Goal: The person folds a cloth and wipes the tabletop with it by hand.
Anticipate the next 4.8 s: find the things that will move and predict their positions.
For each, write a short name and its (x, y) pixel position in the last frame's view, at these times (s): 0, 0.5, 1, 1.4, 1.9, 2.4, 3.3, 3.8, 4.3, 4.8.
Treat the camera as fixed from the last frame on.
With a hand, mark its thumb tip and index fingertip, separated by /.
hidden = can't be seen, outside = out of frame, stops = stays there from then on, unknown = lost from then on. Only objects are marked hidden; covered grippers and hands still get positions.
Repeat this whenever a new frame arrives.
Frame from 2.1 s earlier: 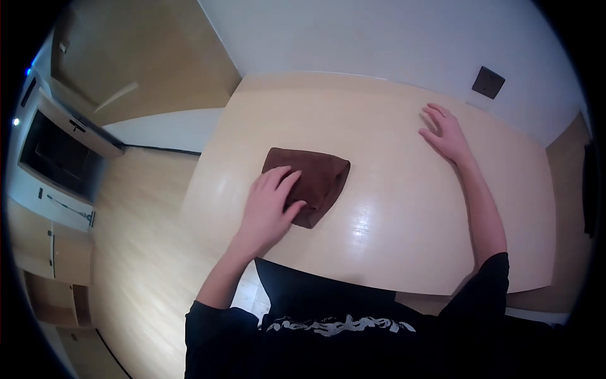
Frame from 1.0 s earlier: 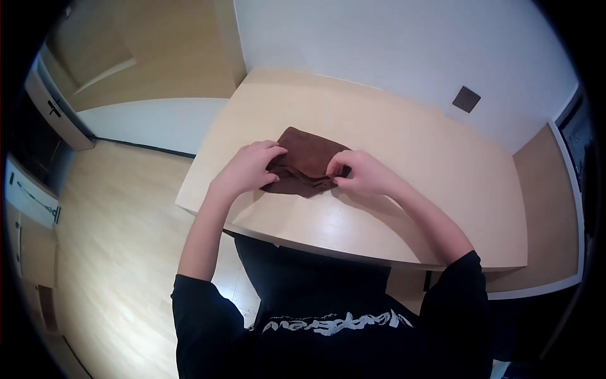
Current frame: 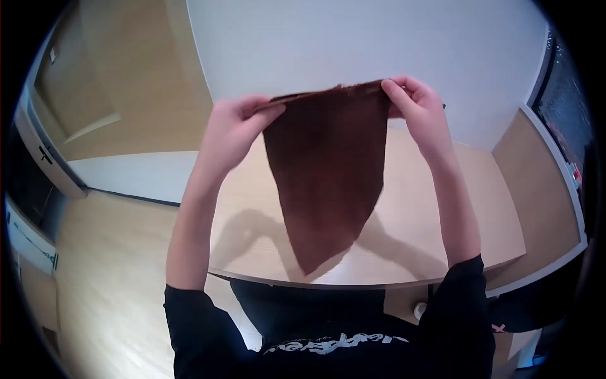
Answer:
brown cloth: (328, 168) (330, 178) (328, 208) (326, 204) (326, 207) (324, 210) (325, 208) (330, 205) (316, 200) (314, 142)
left hand: (277, 108)/(277, 109) (295, 212)/(305, 208) (291, 209)/(291, 193) (335, 228)/(338, 200) (332, 222)/(332, 196) (309, 186)/(302, 183) (302, 177)/(304, 163) (332, 255)/(328, 219) (337, 203)/(326, 185) (332, 143)/(321, 128)
right hand: (386, 79)/(377, 86) (388, 186)/(383, 183) (361, 196)/(360, 195) (362, 182)/(363, 170) (345, 179)/(347, 179) (349, 177)/(352, 168) (356, 173)/(358, 167) (361, 176)/(360, 174) (429, 166)/(428, 164) (422, 169)/(421, 168)

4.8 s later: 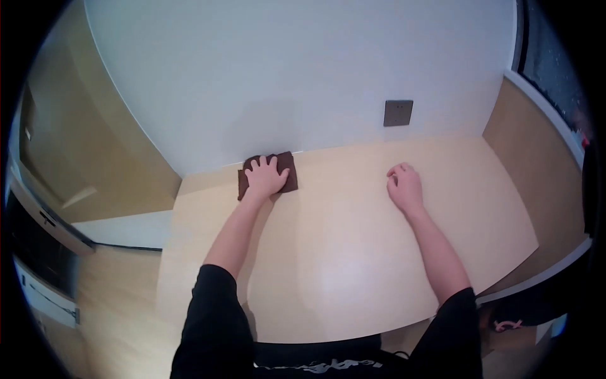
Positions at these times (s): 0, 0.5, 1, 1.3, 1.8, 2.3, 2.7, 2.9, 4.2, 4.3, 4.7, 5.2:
brown cloth: (268, 174) (267, 182) (261, 278) (253, 313) (250, 252) (257, 176) (258, 175) (259, 179) (241, 268) (247, 246) (263, 179) (265, 186)
left hand: (286, 171)/(273, 158) (286, 179)/(272, 163) (286, 289)/(279, 258) (280, 321)/(264, 295) (274, 260)/(263, 231) (277, 172)/(262, 158) (279, 168)/(263, 157) (279, 173)/(264, 160) (266, 279)/(251, 245) (271, 252)/(256, 222) (284, 173)/(265, 160) (284, 180)/(267, 165)

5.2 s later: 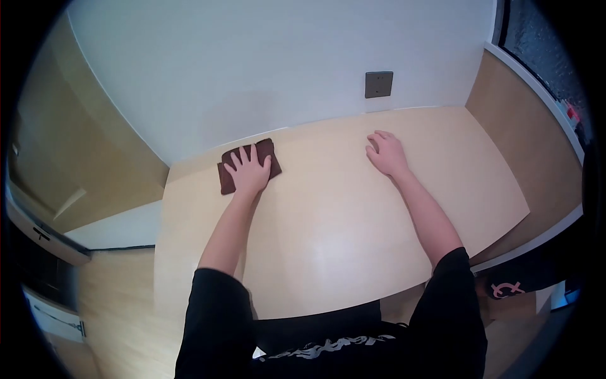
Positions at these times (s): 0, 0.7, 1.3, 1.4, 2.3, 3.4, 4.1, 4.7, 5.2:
brown cloth: (249, 166) (232, 293) (227, 217) (224, 190) (221, 164) (218, 310) (200, 300) (206, 289) (206, 255)
left hand: (268, 158)/(250, 145) (248, 298)/(225, 276) (246, 221)/(233, 195) (241, 188)/(227, 169) (235, 150)/(208, 152) (262, 339)/(236, 311) (168, 274)/(177, 267) (228, 296)/(214, 270) (230, 266)/(213, 235)

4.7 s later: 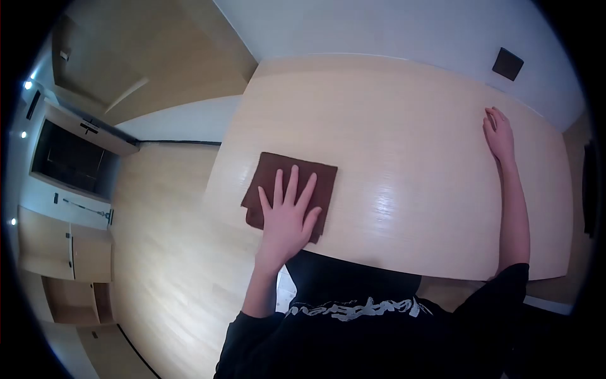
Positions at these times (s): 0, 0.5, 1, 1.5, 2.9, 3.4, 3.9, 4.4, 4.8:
brown cloth: (291, 194) (302, 156) (313, 105) (320, 70) (300, 195) (290, 198) stops
left hand: (315, 208)/(310, 175) (328, 176)/(320, 138) unknown

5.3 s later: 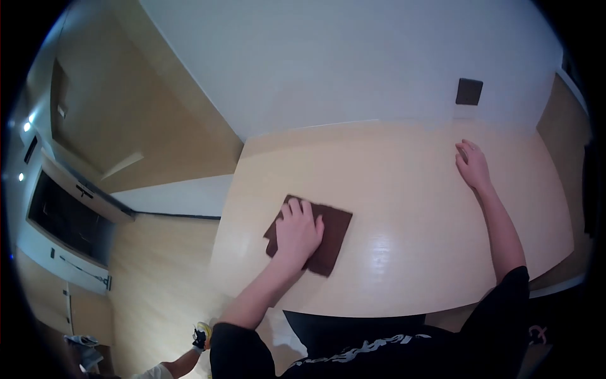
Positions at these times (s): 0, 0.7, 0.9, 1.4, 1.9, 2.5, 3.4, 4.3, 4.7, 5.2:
brown cloth: (309, 235) (324, 141) (324, 145) (320, 236) (311, 278) (298, 168) (295, 154) (286, 214) (272, 154) (269, 158)
left hand: (319, 217)/(304, 208) (331, 131)/(318, 136) (333, 133)/(318, 140) (332, 226)/(314, 204) (326, 281)/(304, 251) (315, 153)/(289, 145) (309, 142)/(288, 134) (304, 207)/(282, 183) (284, 138)/(257, 140) (283, 144)/(261, 137)

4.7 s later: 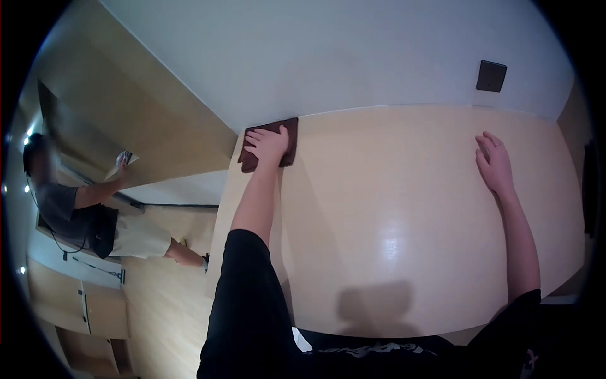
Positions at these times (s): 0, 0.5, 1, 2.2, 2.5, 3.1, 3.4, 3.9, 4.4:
brown cloth: (269, 144) (266, 148) (239, 245) (227, 152) (226, 143) (246, 222) (250, 277) (251, 174) (257, 115)
left hand: (281, 126)/(253, 130) (281, 133)/(258, 127) (247, 231)/(221, 221) (233, 135)/(213, 138) (233, 126)/(214, 132) (262, 219)/(248, 186) (273, 288)/(257, 245) (266, 157)/(242, 140) (266, 97)/(241, 101)
right hand: (481, 151)/(481, 139) (479, 146)/(479, 133) (479, 135)/(478, 125) (496, 148)/(491, 130) (484, 147)/(481, 129) (469, 128)/(468, 115) (468, 126)/(467, 113) (480, 120)/(476, 104) (459, 106)/(456, 93)

